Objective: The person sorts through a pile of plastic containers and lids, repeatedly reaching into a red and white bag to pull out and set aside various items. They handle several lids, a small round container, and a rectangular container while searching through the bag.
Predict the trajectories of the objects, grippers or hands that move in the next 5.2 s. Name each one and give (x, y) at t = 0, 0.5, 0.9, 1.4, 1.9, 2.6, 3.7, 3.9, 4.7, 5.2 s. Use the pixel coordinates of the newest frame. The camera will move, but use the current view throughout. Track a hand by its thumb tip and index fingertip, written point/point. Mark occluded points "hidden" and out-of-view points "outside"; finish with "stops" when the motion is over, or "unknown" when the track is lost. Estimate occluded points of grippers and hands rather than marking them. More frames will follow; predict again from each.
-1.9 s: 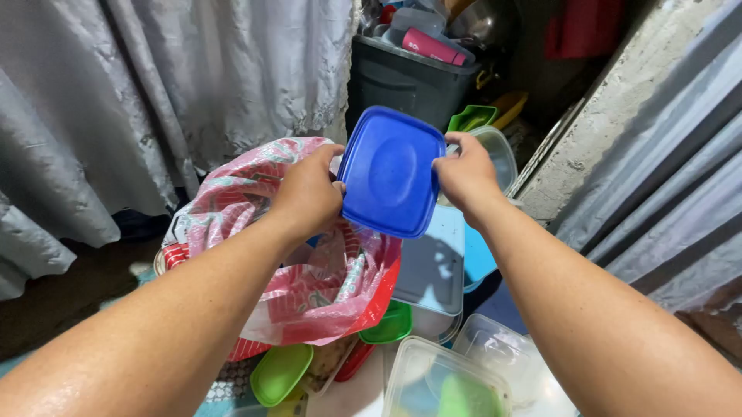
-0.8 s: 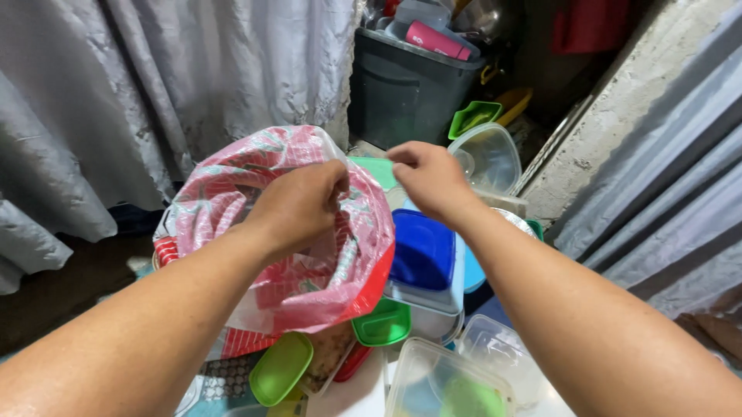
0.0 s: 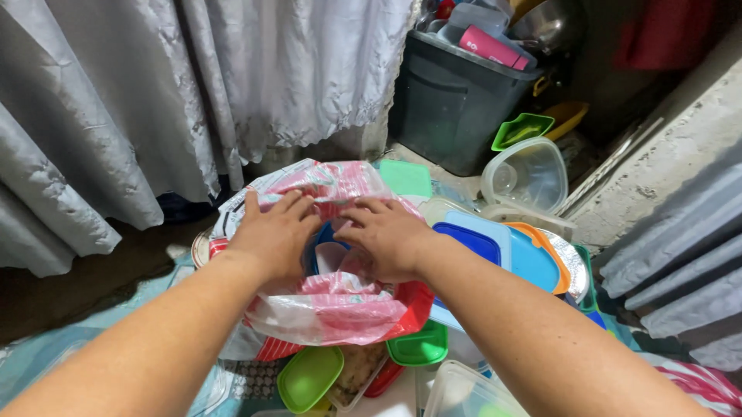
red and white woven bag: (319, 264) (318, 261) (313, 256) (312, 252) (308, 252) (306, 255) (342, 254) stops
white fan-shaped lid: hidden hidden hidden hidden hidden hidden (314, 209) (325, 183) (414, 169) (469, 212)
left hand: (300, 263)/(314, 220) (311, 274)/(311, 231) (312, 269)/(312, 232) (303, 262)/(307, 224) (291, 261)/(301, 223) (294, 273)/(293, 224) (304, 217)/(307, 180) (312, 194)/(304, 162) (380, 179)/(372, 143) (436, 220)/(429, 190)
right hand: (361, 272)/(340, 236) (356, 278)/(349, 252) (351, 263)/(350, 250) (341, 262)/(314, 226) (330, 255)/(325, 250) (325, 259)/(307, 240) (325, 168)/(320, 158) (349, 144)/(339, 137) (461, 130)/(462, 110) (517, 187)/(513, 165)

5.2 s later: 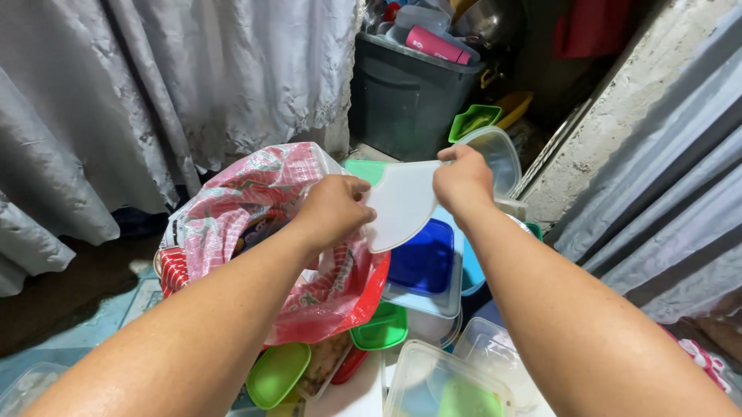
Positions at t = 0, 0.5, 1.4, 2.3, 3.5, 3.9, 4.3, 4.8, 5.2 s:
red and white woven bag: (278, 246) (278, 246) (260, 259) (259, 264) (266, 265) (273, 264) (274, 264) (269, 252) (269, 251)
white fan-shaped lid: (401, 204) (312, 352) stops
clear rectangular lid: hidden hidden hidden hidden hidden hidden hidden (220, 240) (200, 223)
left hand: (371, 215)/(365, 188) (363, 209)/(366, 185) (241, 251)/(250, 225) (233, 277)/(240, 232) (233, 268)/(243, 232) (240, 265)/(247, 233) (235, 267)/(245, 232) (232, 252)/(237, 219) (232, 237)/(238, 200)
right hand: (447, 176)/(443, 156) (439, 166)/(439, 148) (282, 239)/(257, 232) (283, 270)/(259, 246) (273, 265)/(252, 250) (274, 270)/(261, 260) (277, 264)/(262, 255) (258, 229)/(243, 223) (245, 184)/(245, 180)

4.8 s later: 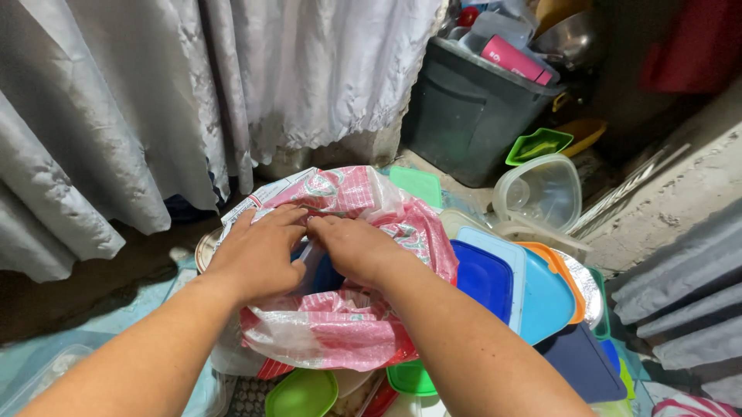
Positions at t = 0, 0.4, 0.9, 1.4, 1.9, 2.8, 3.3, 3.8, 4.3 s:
red and white woven bag: (336, 269) (349, 276) (361, 300) (361, 300) (361, 300) (361, 300) (354, 274) (341, 277) (332, 279)
clear rectangular lid: (310, 264) (317, 240) (351, 167) (413, 183) (471, 216) (467, 283) stops
left hand: (298, 265)/(305, 227) (312, 255)/(320, 213) (319, 170)/(312, 178) (396, 171)/(385, 146) (443, 203)/(435, 166) (448, 235)/(456, 209) (365, 222)/(373, 205) (299, 261)/(312, 218) (293, 284)/(301, 235)
right hand: (328, 243)/(312, 232) (333, 198)/(331, 193) (411, 112)/(407, 116) (479, 141)/(478, 118) (529, 183)/(531, 159) (482, 200)/(479, 180) (396, 226)/(381, 199) (350, 276)/(337, 237) (366, 287)/(341, 248)

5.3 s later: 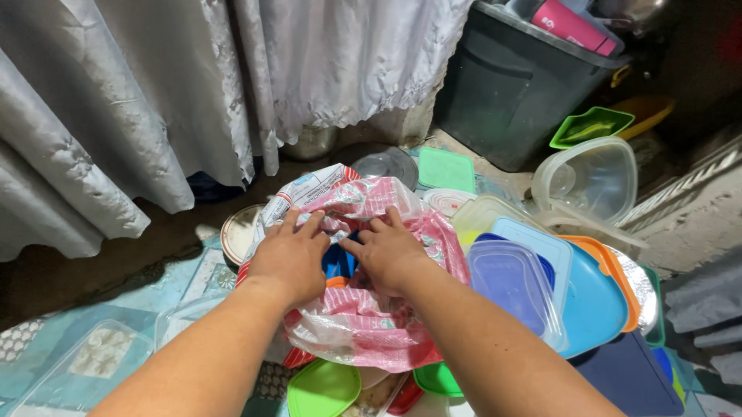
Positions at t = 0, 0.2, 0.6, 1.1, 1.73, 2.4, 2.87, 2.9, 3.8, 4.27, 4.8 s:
red and white woven bag: (356, 272) (356, 270) (358, 265) (358, 267) (359, 274) (369, 283) (378, 305) (381, 308) (431, 328) stops
round blue lid: hidden hidden hidden hidden hidden (337, 271) (338, 257) (339, 257) (385, 131) (473, 159) (524, 237)
left hand: (315, 266)/(321, 243) (317, 261)/(322, 240) (316, 265)/(319, 240) (316, 270)/(319, 241) (312, 272)/(317, 246) (316, 292)/(323, 252) (331, 273)/(324, 246) (333, 275)/(326, 245) (351, 197)/(333, 188) (461, 212)/(450, 156) (523, 277)/(505, 240)
right hand: (366, 279)/(344, 241) (367, 273)/(342, 240) (368, 269)/(337, 250) (353, 270)/(341, 248) (350, 267)/(346, 261) (364, 270)/(352, 261) (373, 245)/(346, 225) (376, 246)/(349, 227) (490, 122)/(475, 121) (600, 161)/(593, 130) (660, 213)/(654, 184)

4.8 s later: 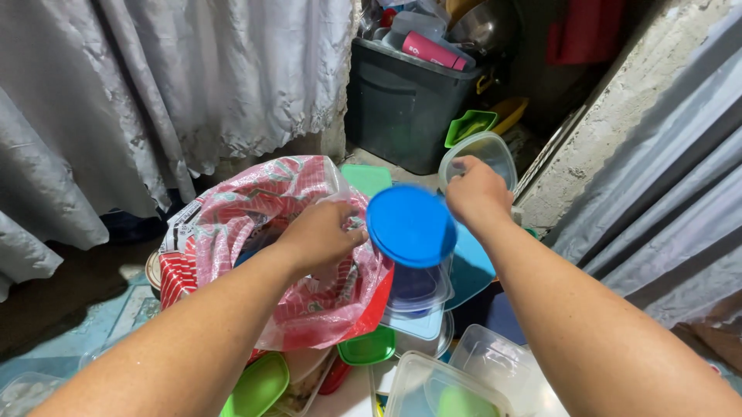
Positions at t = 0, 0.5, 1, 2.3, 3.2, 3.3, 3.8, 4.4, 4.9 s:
red and white woven bag: (278, 255) (278, 255) (264, 271) (238, 258) (246, 254) (246, 254) (242, 255) (240, 263) (237, 265)
round blue lid: (412, 226) (404, 261) stops
left hand: (364, 235)/(358, 216) (319, 226)/(322, 202) (237, 241)/(246, 230) (202, 282)/(204, 240) (208, 284)/(210, 244) (209, 285)/(212, 246) (208, 287)/(211, 246) (213, 286)/(211, 270) (212, 287)/(218, 272)
right hand: (459, 180)/(457, 163) (354, 192)/(343, 168) (302, 225)/(282, 209) (273, 278)/(253, 246) (249, 269)/(245, 243) (249, 270)/(243, 243) (245, 272)/(238, 243) (253, 275)/(231, 259) (246, 282)/(221, 255)

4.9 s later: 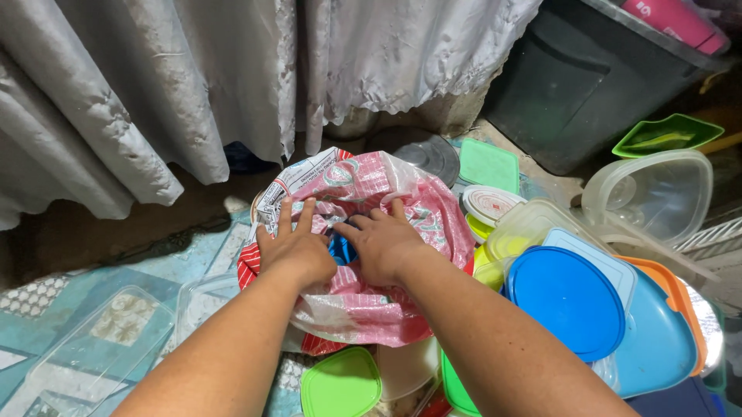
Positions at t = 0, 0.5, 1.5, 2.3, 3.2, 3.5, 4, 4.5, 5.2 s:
red and white woven bag: (358, 251) (357, 250) (391, 287) (475, 389) hidden hidden hidden hidden hidden
blue clip-lock lid: (341, 248) (341, 248) (361, 263) (392, 262) (585, 141) (620, 151) (738, 296) (721, 370) outside
left hand: (322, 266)/(329, 243) (321, 266)/(332, 251) (328, 298)/(339, 261) (352, 302)/(356, 261) outside/(447, 49) (498, 48)/(480, 76) (597, 230)/(607, 228) (591, 291)/(589, 255) (484, 265)/(481, 238)
right hand: (362, 270)/(337, 223) (361, 268)/(343, 240) (380, 255)/(367, 237) (439, 236)/(415, 212) (585, 144)/outside (554, 253)/(637, 54) (635, 351)/(668, 188) (657, 355)/(657, 233) (558, 266)/(527, 209)

